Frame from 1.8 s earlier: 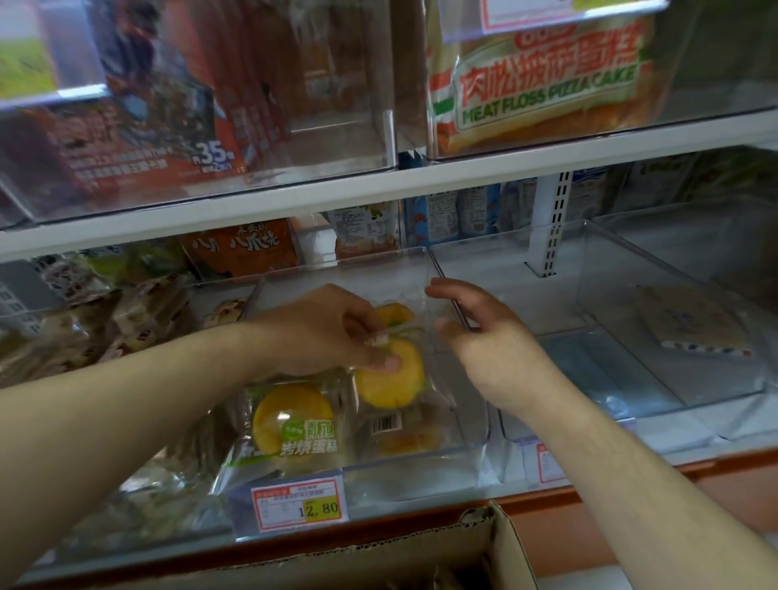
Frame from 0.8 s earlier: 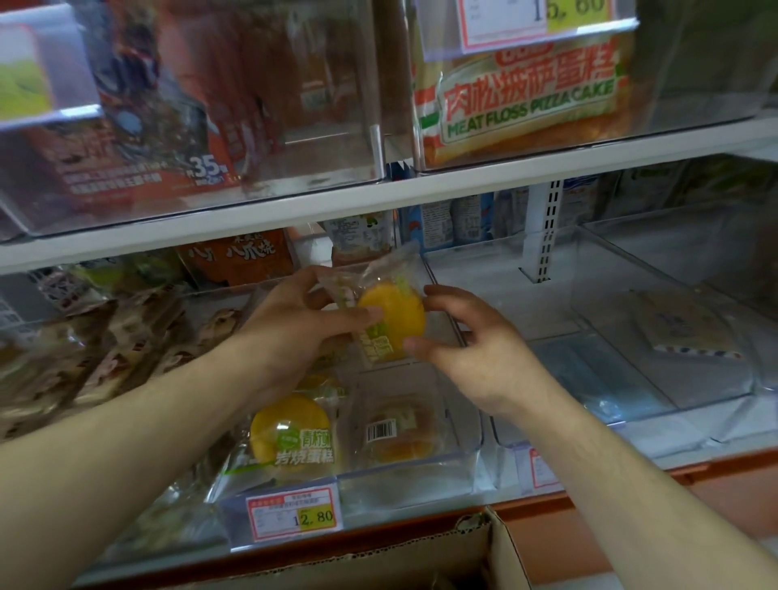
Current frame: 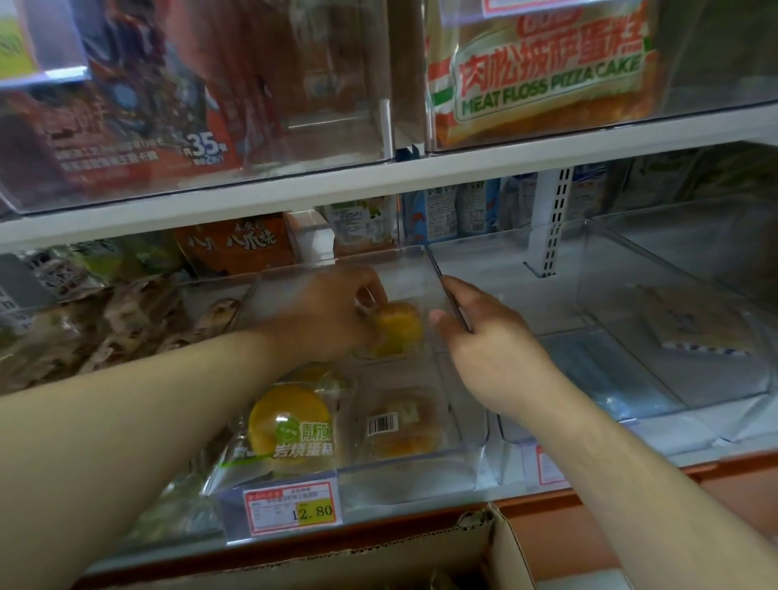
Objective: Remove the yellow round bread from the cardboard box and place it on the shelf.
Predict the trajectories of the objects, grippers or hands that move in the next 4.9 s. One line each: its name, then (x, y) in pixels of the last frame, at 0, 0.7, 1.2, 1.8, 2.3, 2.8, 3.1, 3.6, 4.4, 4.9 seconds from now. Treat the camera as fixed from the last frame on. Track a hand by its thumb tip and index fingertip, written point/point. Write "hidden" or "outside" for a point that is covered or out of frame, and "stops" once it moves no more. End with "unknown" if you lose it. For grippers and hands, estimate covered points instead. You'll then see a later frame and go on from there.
wrapped yellow round bread: (400, 425) (400, 425) (409, 415) (396, 371) (393, 352) (389, 334) (401, 338) (406, 359) (403, 366) (403, 366)
wrapped yellow round bread: (289, 422) (289, 422) (289, 422) (289, 422) (289, 422) (289, 422) (289, 422) (289, 422) (291, 429) (346, 383)
left hand: (387, 335)/(387, 307) (391, 346)/(397, 310) (420, 429)/(427, 373) (390, 338)/(422, 325) (404, 359)/(391, 314) (391, 347)/(378, 295) (399, 353)/(391, 310) (400, 379)/(404, 339) (334, 405)/(340, 376) (363, 379)/(365, 340)
right hand: (433, 305)/(440, 273) (434, 305)/(444, 268) (433, 306)/(442, 268) (438, 308)/(437, 272) (438, 309)/(441, 272) (427, 326)/(414, 284) (433, 311)/(432, 265) (433, 310)/(443, 253) (433, 311)/(439, 266) (437, 311)/(440, 271)

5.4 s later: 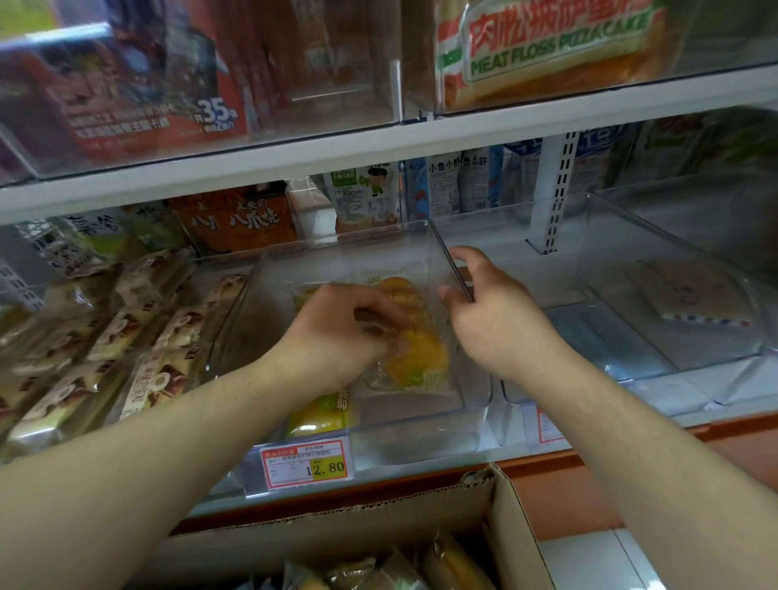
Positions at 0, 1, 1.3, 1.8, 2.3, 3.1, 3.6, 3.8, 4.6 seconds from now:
wrapped yellow round bread: (416, 358) (417, 381) stops
wrapped yellow round bread: (319, 416) (319, 416) (319, 416) (319, 416) (319, 416) (319, 416) (319, 416) (319, 416) (292, 417)
wrapped yellow round bread: (319, 350) (319, 350) (319, 350) (296, 320) (267, 287) (230, 340) (273, 318) (282, 327) (219, 343)
left hand: (408, 348)/(409, 325) (316, 338)/(308, 291) (243, 344)/(235, 278) (207, 337)/(228, 291) (217, 296)/(187, 250) (228, 340)/(222, 279) (212, 364)/(226, 294) (214, 367)/(231, 301) (223, 362)/(229, 301)
right hand: (442, 281)/(452, 242) (439, 283)/(450, 250) (347, 322)/(347, 271) (288, 338)/(287, 321) (298, 286)/(288, 240) (283, 339)/(268, 289) (307, 311)/(296, 304) (316, 314)/(312, 310) (302, 418)/(292, 366)

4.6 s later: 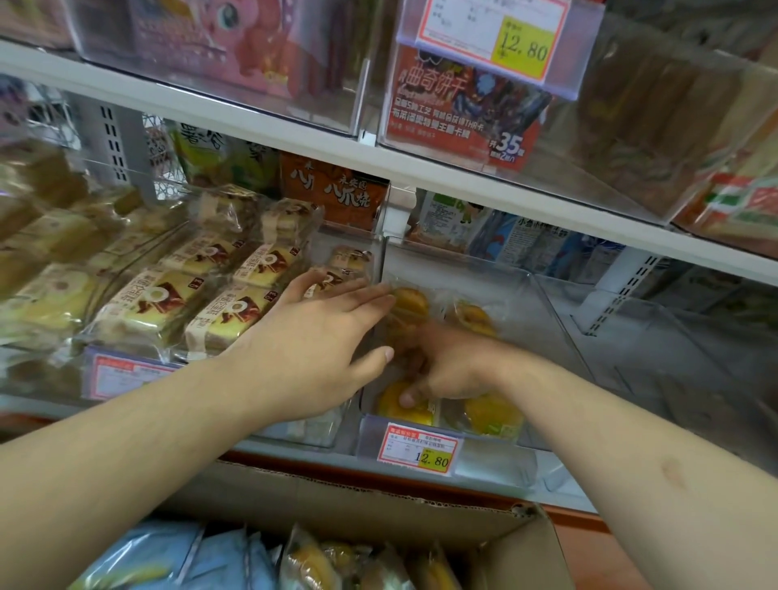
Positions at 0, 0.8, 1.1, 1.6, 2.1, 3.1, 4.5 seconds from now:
wrapped yellow round bread: (492, 412) (492, 412) (492, 412) (492, 412) (496, 405) (414, 385) (415, 386)
wrapped yellow round bread: (405, 403) (418, 332) (409, 352) stops
left hand: (396, 338)/(398, 284) (395, 340)/(399, 290) (394, 342)/(397, 288) (394, 340)/(397, 288) (393, 340)/(396, 289) (398, 340)/(397, 289) outside
right hand: (398, 405)/(386, 352) (419, 337)/(431, 311) (414, 365)/(428, 342) (414, 372)/(412, 319) (486, 421)/(482, 371) (407, 387)/(403, 348) outside

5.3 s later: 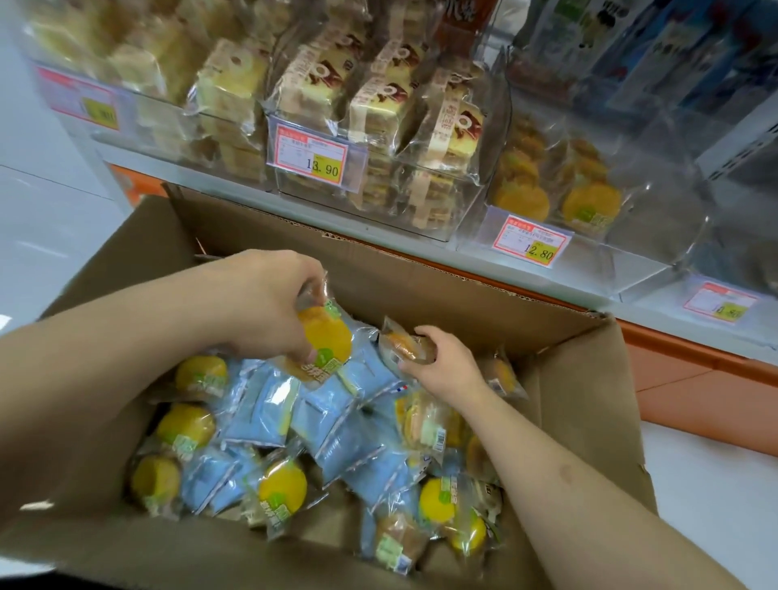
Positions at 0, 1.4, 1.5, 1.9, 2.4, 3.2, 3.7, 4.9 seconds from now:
wrapped yellow round bread: (322, 337) (486, 235) (490, 247) (512, 246) (501, 248) (537, 242) (608, 220) (594, 256)
wrapped yellow round bread: (406, 347) (558, 285) (569, 294) (668, 176) (586, 220) hidden hidden (604, 225)
wrapped yellow round bread: hidden hidden hidden (451, 342) (451, 342) (451, 342) (451, 342) (437, 352)
left hand: (324, 362)/(327, 302) (546, 283)/(499, 208) (542, 287)/(514, 216) (552, 266)/(541, 202) (542, 264)/(530, 204) (579, 265)/(561, 201) (550, 238)/(529, 135) (454, 398)/(444, 351)
right hand: (398, 364)/(414, 331) (599, 303)/(614, 228) (591, 303)/(616, 245) (657, 193)/(691, 130) (583, 230)/(589, 187) (566, 262)/(547, 198) (618, 231)/(616, 178) (495, 386)/(507, 355)

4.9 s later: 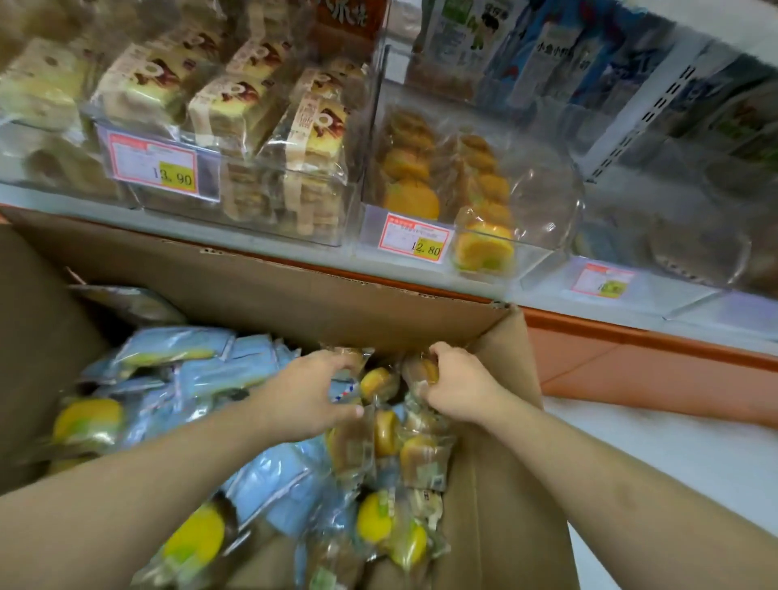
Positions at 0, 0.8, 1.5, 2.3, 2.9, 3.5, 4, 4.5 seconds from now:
wrapped yellow round bread: (346, 361) (341, 350) (352, 278) (285, 236) (252, 198) (260, 210) (281, 213) (363, 202)
wrapped yellow round bread: (424, 370) (413, 333) (446, 259) (478, 227) (439, 151) (416, 204) (411, 212) (413, 212)
left hand: (365, 408)/(357, 359) (357, 361)/(320, 331) (351, 300)/(370, 299) (329, 260)/(290, 207) (288, 226)/(260, 157) (299, 239)/(269, 165) (324, 256)/(297, 164) (384, 245)/(359, 86)
right hand: (413, 389)/(426, 355) (394, 353)/(420, 338) (480, 280)/(457, 235) (494, 230)/(519, 194) (446, 158)/(462, 107) (423, 187)/(411, 166) (411, 199)/(395, 184) (396, 228)/(402, 144)

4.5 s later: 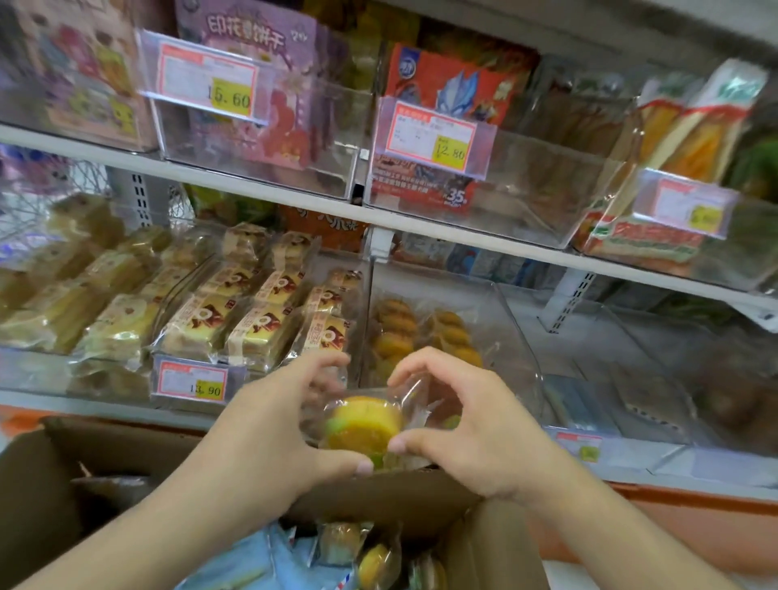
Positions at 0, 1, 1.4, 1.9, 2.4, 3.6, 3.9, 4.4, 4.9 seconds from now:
wrapped yellow round bread: (362, 428) (396, 280) (399, 286) stops
wrapped yellow round bread: hidden hidden hidden outside outside outside outside (306, 576) (296, 518)
wrapped yellow round bread: hidden hidden hidden outside outside outside (418, 580) (400, 588) (423, 465)
left hand: (380, 472)/(357, 345) (365, 396)/(364, 348) (394, 401)/(392, 326) outside outside outside outside/(346, 565) (308, 531)/(344, 482) (336, 561)/(293, 437)
right hand: (388, 446)/(389, 385) (411, 282)/(414, 253) (442, 332)/(446, 288) outside/(535, 533) outside/(532, 530) outside (426, 573)/(437, 564) (416, 570)/(424, 548) (419, 494)/(432, 437)

